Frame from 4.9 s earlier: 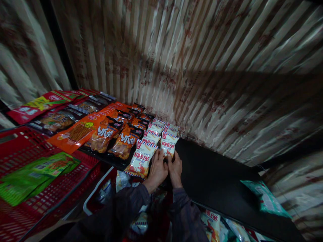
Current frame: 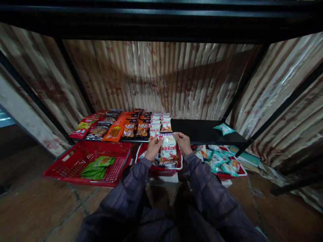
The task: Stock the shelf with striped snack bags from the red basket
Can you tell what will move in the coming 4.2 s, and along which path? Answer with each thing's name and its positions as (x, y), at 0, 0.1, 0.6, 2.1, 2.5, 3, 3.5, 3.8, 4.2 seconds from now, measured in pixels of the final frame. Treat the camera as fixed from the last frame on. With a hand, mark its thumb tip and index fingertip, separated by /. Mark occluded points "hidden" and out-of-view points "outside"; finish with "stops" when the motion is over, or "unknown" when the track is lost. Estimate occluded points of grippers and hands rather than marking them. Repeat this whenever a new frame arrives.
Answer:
white striped snack bag: (168, 148) (169, 147) (170, 146) (169, 138) (168, 138) (171, 136) (169, 138) stops
left hand: (165, 139)/(164, 140) (165, 137)/(163, 141) (164, 132)/(164, 137) (169, 137)/(167, 138) (167, 138)/(166, 138) (166, 139)/(164, 138) (172, 147)/(170, 149) stops
right hand: (173, 134)/(173, 135) (173, 133)/(173, 134) (177, 131)/(176, 132) (170, 146)/(172, 146) (178, 139)/(176, 140) (174, 134)/(174, 134) (173, 133)/(173, 135) (173, 134)/(174, 136) (175, 135)/(174, 137)

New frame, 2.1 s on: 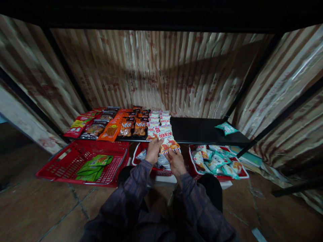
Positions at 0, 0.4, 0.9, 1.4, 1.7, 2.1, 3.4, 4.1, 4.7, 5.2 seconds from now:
white striped snack bag: (167, 140) (166, 140) (169, 138) (167, 139) (166, 140) (166, 140) (165, 137) (166, 148) (168, 152) (165, 149)
left hand: (166, 138)/(165, 139) (165, 140)/(164, 139) (163, 141)/(162, 139) (170, 150)/(168, 151) (169, 150)/(167, 151) (170, 151)/(168, 149) (168, 147)/(162, 139) (166, 150)/(165, 144) (165, 147)/(166, 144) (160, 138)/(160, 140)
right hand: (167, 148)/(170, 147) (177, 141)/(174, 141) (172, 136)/(172, 135) (171, 135)/(171, 136) (171, 135)/(172, 137) (174, 136)/(173, 138) (168, 146)/(170, 137) (175, 137)/(175, 136) (174, 136)/(175, 138) (173, 138)/(172, 140)

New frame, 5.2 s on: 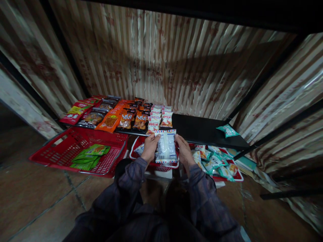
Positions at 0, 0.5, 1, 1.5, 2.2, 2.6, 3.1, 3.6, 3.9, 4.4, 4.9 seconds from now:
white striped snack bag: (166, 146) (163, 140) (165, 138) (163, 137) (173, 139) (174, 130) (171, 120) (169, 122) stops
left hand: (162, 134)/(161, 136) (155, 129)/(154, 131) (166, 139)/(164, 137) (165, 144)/(161, 138) (165, 146)/(165, 140) (168, 137)/(167, 134) (166, 132)/(166, 123) stops
right hand: (175, 136)/(173, 137) (168, 147)/(170, 147) (169, 146)/(172, 146) (166, 147)/(168, 140) (177, 141)/(176, 139) (177, 133)/(176, 131) (173, 123)/(173, 121) stops

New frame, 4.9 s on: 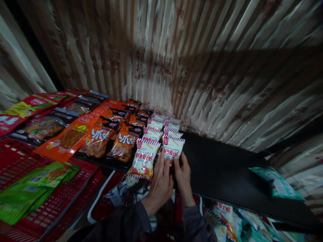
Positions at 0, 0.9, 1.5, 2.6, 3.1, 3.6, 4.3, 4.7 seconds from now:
left hand: (167, 175)/(169, 157) (157, 170)/(157, 156) (149, 166)/(150, 151) (153, 160)/(152, 146) (154, 161)/(153, 148) (155, 161)/(154, 148) (157, 170)/(163, 158) (160, 172)/(166, 161)

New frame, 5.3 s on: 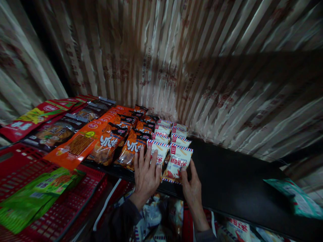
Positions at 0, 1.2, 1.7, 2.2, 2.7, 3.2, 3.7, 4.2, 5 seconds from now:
left hand: (159, 166)/(159, 152) (161, 167)/(161, 152) (159, 166)/(158, 151) (160, 166)/(160, 152) (163, 168)/(162, 153) (137, 152)/(141, 142) (138, 158)/(137, 143) (137, 153)/(138, 141) (158, 163)/(157, 149)
right hand: (183, 169)/(190, 160) (172, 172)/(176, 158) (175, 170)/(179, 157) (171, 171)/(176, 157) (172, 171)/(177, 157) (149, 159)/(150, 144) (147, 138)/(146, 134) (150, 136)/(149, 129) (184, 160)/(189, 153)

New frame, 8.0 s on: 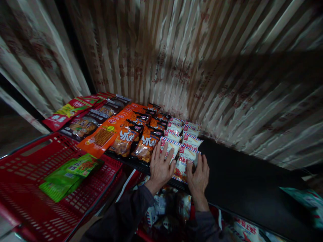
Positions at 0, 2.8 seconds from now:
left hand: (173, 161)/(174, 149) (171, 219)/(174, 220)
right hand: (189, 161)/(199, 153) (177, 225)/(173, 213)

